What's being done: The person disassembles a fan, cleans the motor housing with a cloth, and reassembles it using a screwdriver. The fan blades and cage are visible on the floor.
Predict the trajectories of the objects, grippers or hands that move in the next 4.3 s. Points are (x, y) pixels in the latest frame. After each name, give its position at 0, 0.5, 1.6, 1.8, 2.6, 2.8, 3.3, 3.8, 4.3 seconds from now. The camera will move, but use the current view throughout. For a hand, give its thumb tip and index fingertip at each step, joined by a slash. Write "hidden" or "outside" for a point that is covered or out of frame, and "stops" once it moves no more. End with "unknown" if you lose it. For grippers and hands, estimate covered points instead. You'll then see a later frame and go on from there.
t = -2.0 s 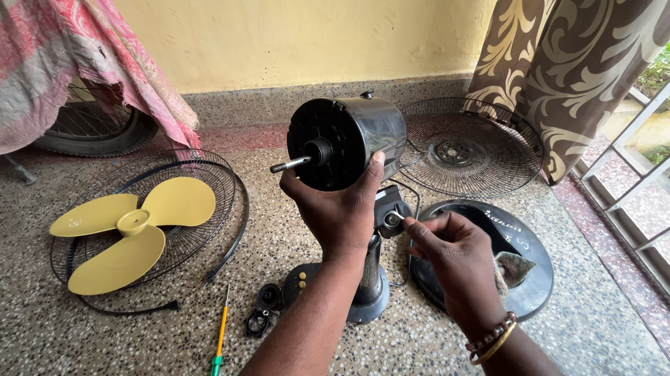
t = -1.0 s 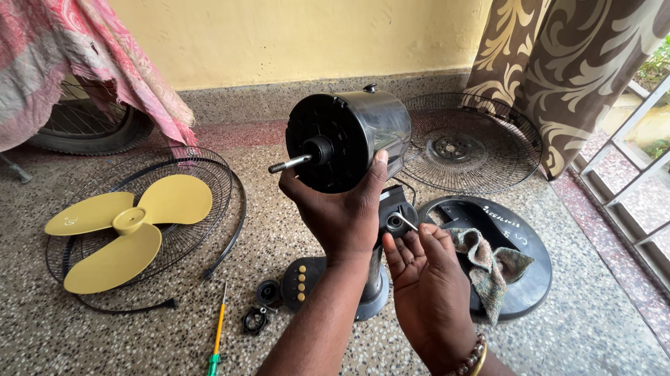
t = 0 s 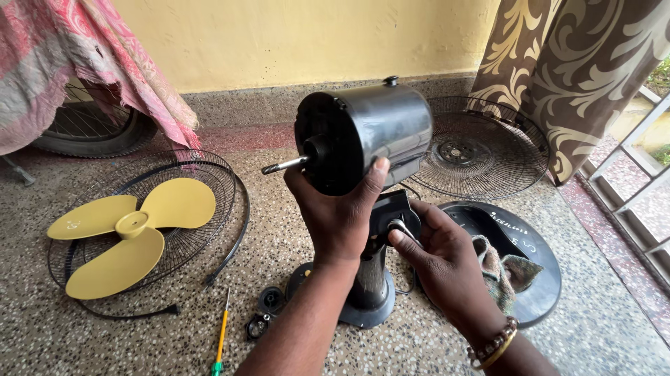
black fan motor and stand: (365, 163) (378, 158) (377, 164) (370, 165) (355, 162) (351, 165) (355, 165) (354, 167) (347, 165)
left hand: (382, 165)/(318, 149) (350, 170)/(341, 135) (396, 213)/(369, 157) (392, 202)/(350, 153) (395, 173)/(296, 155) (391, 171)/(293, 155) (392, 177)/(295, 151) (392, 179)/(295, 153) (386, 178)/(285, 157)
right hand: (392, 236)/(394, 204) (379, 235)/(382, 203) (380, 242)/(386, 206) (385, 234)/(385, 199) (396, 221)/(409, 225) (398, 225)/(407, 230) (401, 224)/(415, 239) (400, 229)/(410, 249) (400, 227)/(410, 243)

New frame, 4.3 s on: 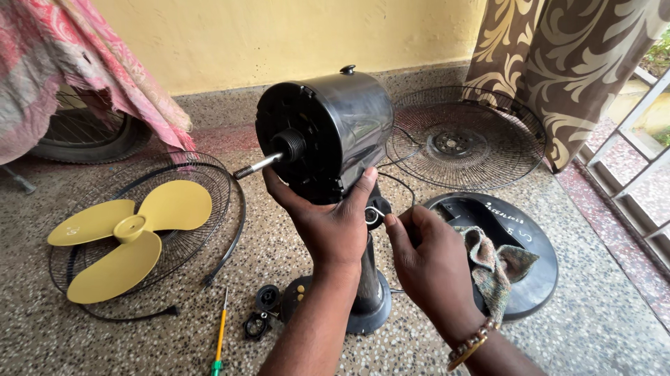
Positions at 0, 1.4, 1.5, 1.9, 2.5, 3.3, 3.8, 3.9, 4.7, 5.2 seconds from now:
black fan motor and stand: (332, 164) (333, 170) (333, 170) (326, 171) (320, 171) (333, 174) (339, 171) (340, 172) (332, 174) (323, 177)
left hand: (371, 175)/(268, 159) (369, 176)/(272, 162) (369, 176)/(273, 164) (362, 173)/(268, 165) (355, 172)/(268, 169) (370, 179)/(273, 166) (377, 183)/(276, 162) (378, 183)/(276, 162) (371, 179)/(273, 172) (359, 178)/(266, 178)
right hand: (389, 224)/(401, 239) (372, 237)/(391, 231) (372, 236)/(390, 232) (379, 235)/(386, 228) (392, 228)/(394, 215) (379, 223)/(375, 204) (377, 220)/(376, 209) (378, 222)/(376, 211) (403, 225)/(376, 208) (385, 225)/(366, 205)

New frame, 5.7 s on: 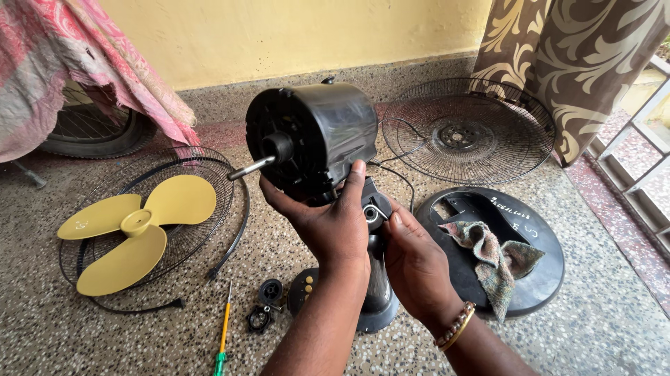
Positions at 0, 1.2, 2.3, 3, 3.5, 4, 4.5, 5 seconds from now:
black fan motor and stand: (320, 166) (336, 167) (342, 166) (344, 144) (342, 135) (343, 155) (329, 156) (339, 171)
left hand: (358, 166)/(265, 167) (376, 174)/(272, 160) (380, 174)/(280, 158) (363, 174)/(299, 123) (347, 191)/(334, 149) (349, 220)/(343, 178) (349, 226)/(334, 168) (349, 229)/(334, 172)
right hand: (395, 214)/(368, 191) (372, 224)/(374, 191) (387, 214)/(368, 196) (352, 272)/(360, 213) (346, 265)/(371, 231) (353, 268)/(371, 225) (354, 265)/(374, 212) (348, 268)/(361, 235)

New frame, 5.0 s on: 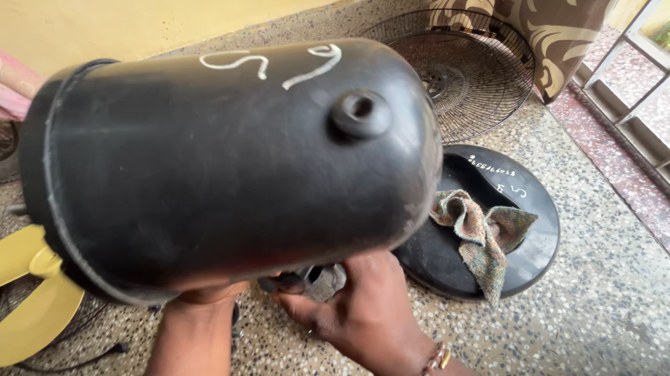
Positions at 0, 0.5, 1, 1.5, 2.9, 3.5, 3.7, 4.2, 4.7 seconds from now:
black fan motor and stand: (241, 178) (227, 195) (244, 217) (254, 196) (243, 170) (252, 156) (248, 152) (256, 153) (242, 163)
left hand: (265, 262)/(229, 182) (261, 255)/(223, 178) (283, 245)/(249, 170) (270, 277)/(238, 201) (278, 229)/(263, 198) (290, 188)/(266, 187) (289, 186)/(263, 184) (288, 205)/(275, 190) (280, 215)/(272, 192)
right hand: (282, 305)/(294, 254) (283, 306)/(296, 255) (282, 311)/(292, 258) (281, 309)/(293, 260) (299, 251)/(284, 205) (280, 243)/(288, 190) (283, 242)/(283, 186) (290, 245)/(292, 186) (271, 304)/(279, 296)

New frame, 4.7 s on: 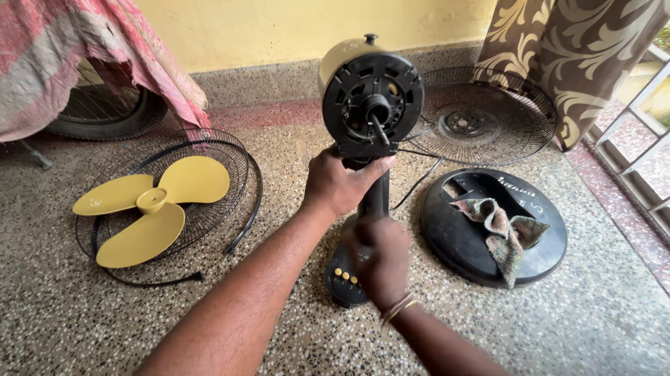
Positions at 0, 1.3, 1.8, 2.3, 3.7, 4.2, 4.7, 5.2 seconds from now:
metal bolt: hidden (384, 201) (401, 168) (395, 168) hidden hidden hidden hidden
left hand: (389, 162)/(377, 153) (393, 160)/(378, 154) (390, 162)/(380, 151) (391, 161)/(378, 153) (395, 161)/(383, 150) (401, 151)/(375, 157) (399, 167)/(376, 160) (328, 209)/(317, 212)
right hand: (349, 240)/(358, 233) (394, 212)/(393, 204) (411, 178)/(411, 170) (402, 172)/(402, 166) (395, 169)/(401, 168) (380, 177)/(394, 172) (380, 180)/(391, 163) (363, 176)/(394, 163)

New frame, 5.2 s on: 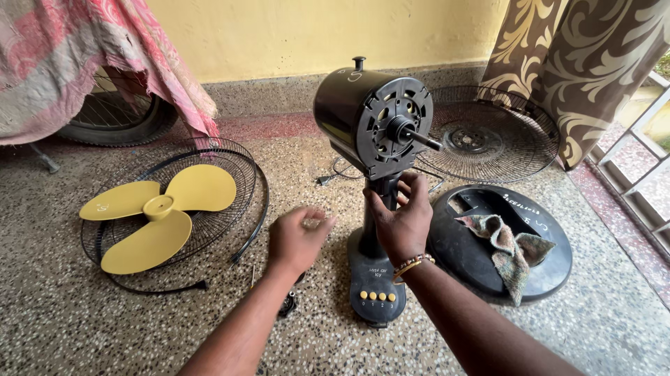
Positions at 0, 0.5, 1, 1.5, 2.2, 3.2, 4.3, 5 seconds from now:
yellow and green screwdriver: (252, 278) (252, 278) (252, 278) (252, 278) (252, 278) (252, 278) hidden (473, 257)
left hand: (333, 221)/(322, 225) (288, 286)/(285, 287) (331, 226)/(326, 223) (360, 183)/(361, 178) (357, 183)/(357, 175) (400, 199)/(373, 183) (387, 196)/(371, 176) (390, 191)/(371, 170)
right hand: (369, 191)/(400, 178) (367, 191)/(398, 177) (365, 191)/(395, 177) (365, 191)/(395, 180) (367, 191)/(397, 180) (373, 195)/(400, 187) (285, 356)/(285, 342) (457, 262)/(462, 259)

